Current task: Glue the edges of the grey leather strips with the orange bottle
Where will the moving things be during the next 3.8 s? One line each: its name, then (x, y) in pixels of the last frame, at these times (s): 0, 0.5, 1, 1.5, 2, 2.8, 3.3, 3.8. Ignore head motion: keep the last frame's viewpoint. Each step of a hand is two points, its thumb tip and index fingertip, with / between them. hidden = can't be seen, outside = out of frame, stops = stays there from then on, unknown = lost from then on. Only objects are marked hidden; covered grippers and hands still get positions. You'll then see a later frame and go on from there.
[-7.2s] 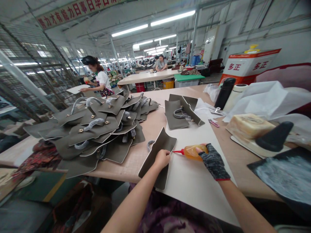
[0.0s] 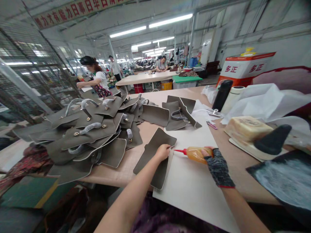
orange glue bottle with red nozzle: hidden hidden (195, 149) (193, 156) (192, 167) (197, 175) (216, 152) (216, 148)
left hand: (169, 150)/(173, 149) (170, 149)/(173, 148) (170, 149)/(172, 148) (171, 149)/(172, 148) (170, 150)/(172, 148) (170, 150)/(172, 147) (171, 157)/(175, 157) (152, 151)/(151, 148)

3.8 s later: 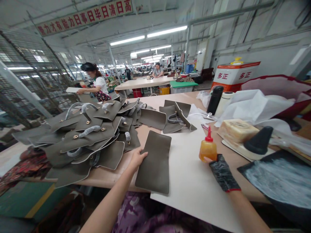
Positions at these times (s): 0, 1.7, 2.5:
orange glue bottle with red nozzle: (208, 149) (205, 166) (205, 166)
grey leather panel with handle: (155, 162) (153, 183) (152, 189)
left hand: (149, 153)/(149, 150) (132, 184)/(132, 174) (131, 183)/(127, 172)
right hand: (206, 157)/(208, 155) (161, 162)/(165, 167) (166, 157)/(161, 169)

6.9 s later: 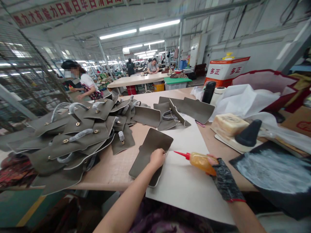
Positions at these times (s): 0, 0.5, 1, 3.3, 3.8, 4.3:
orange glue bottle with red nozzle: (202, 162) (198, 164) (191, 166) (178, 181) stops
grey leather panel with handle: (151, 155) (151, 155) (149, 165) (149, 205) (147, 201) (136, 201)
left hand: (163, 154)/(165, 154) (159, 151)/(163, 149) (149, 159)/(153, 155) (125, 187)/(133, 179) (131, 185)/(136, 181) (126, 183)/(128, 186)

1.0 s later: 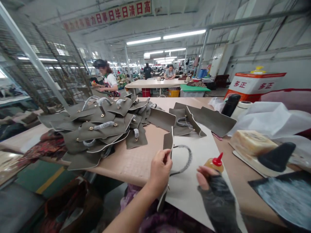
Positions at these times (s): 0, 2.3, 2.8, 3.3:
orange glue bottle with red nozzle: (213, 168) (205, 174) stops
grey leather panel with handle: (167, 162) (167, 196) (163, 193) (153, 191)
left hand: (167, 157)/(171, 154) (146, 175)/(152, 171) (150, 176)/(153, 174) (145, 173)/(146, 177)
right hand: (189, 174)/(190, 169) (175, 172)/(174, 173) unknown

